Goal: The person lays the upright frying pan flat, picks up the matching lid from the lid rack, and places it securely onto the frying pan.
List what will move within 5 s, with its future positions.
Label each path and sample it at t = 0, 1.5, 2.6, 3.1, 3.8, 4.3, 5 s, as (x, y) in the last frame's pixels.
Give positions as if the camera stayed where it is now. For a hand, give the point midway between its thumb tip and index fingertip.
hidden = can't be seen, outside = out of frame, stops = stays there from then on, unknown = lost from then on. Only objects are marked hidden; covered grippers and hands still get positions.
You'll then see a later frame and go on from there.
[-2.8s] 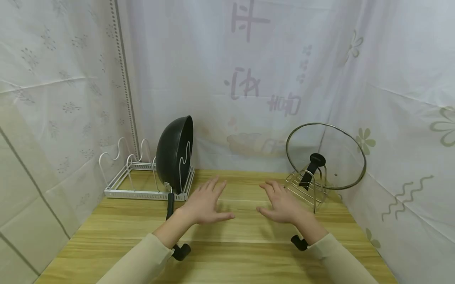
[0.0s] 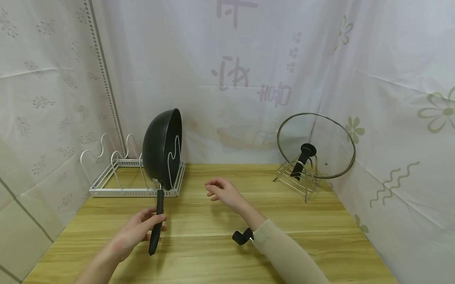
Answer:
left hand: (158, 215) (166, 225) (163, 234) (162, 228) (160, 228) (157, 231) (156, 230)
right hand: (199, 186) (165, 193) (143, 192) (143, 189) (147, 191) stops

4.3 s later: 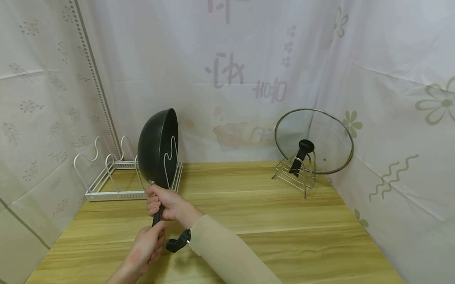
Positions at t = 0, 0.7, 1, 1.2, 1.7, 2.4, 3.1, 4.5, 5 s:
black frying pan: (158, 150) (158, 149) (158, 147) (158, 145) (157, 143) (155, 138) (152, 133) (146, 124) (145, 119)
left hand: (155, 234) (154, 233) (154, 234) (154, 233) (153, 233) (151, 232) (150, 231) stops
right hand: (143, 196) (143, 196) (142, 195) (142, 194) (141, 193) (139, 190) (136, 189) (131, 185) (130, 183)

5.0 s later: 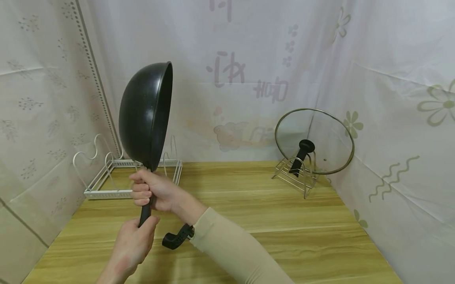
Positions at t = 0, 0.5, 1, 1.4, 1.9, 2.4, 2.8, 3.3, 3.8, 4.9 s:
black frying pan: (146, 118) (146, 114) (149, 113) (155, 113) (162, 112) (170, 112) (177, 113) (185, 117) (193, 121) (209, 133)
left hand: (146, 228) (148, 228) (150, 227) (153, 226) (156, 228) (159, 226) (160, 225) (161, 226) (166, 226) (175, 223)
right hand: (130, 182) (131, 182) (134, 181) (138, 180) (144, 179) (151, 178) (155, 176) (160, 176) (166, 177) (183, 176)

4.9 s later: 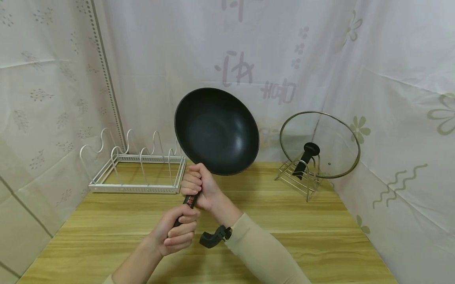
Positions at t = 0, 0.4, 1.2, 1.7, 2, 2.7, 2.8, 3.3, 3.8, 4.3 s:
black frying pan: (216, 132) (222, 134) (227, 138) (228, 141) (230, 144) (230, 152) (230, 153) (230, 158) (231, 163) (233, 166)
left hand: (180, 219) (184, 217) (194, 215) (197, 215) (199, 216) (208, 218) (210, 219) (218, 223) (225, 227) (228, 230)
right hand: (189, 174) (195, 173) (205, 173) (209, 175) (211, 176) (214, 181) (215, 182) (219, 188) (222, 193) (224, 195)

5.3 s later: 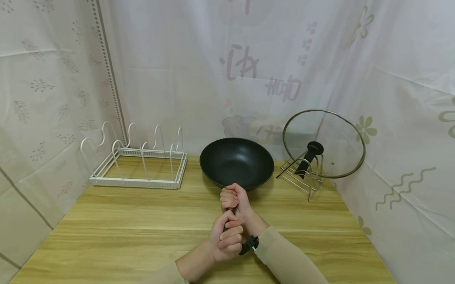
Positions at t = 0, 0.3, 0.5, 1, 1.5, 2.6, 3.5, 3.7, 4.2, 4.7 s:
left hand: (227, 225) (225, 225) (225, 226) (226, 227) (228, 222) (200, 204) (199, 194) (204, 193) (221, 206) (227, 215)
right hand: (225, 191) (224, 192) (224, 193) (222, 193) (217, 195) (248, 199) (270, 175) (273, 170) (273, 165) (270, 163)

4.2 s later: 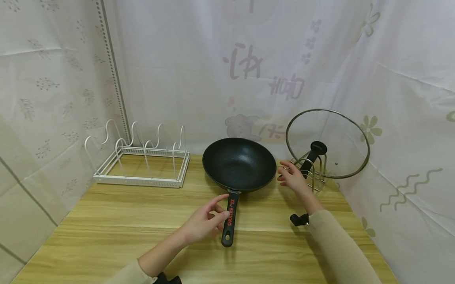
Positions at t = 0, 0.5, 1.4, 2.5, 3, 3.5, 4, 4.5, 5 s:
left hand: (223, 205) (229, 215) (227, 215) (223, 214) (221, 214) (219, 213) (217, 212) (215, 211) (213, 210)

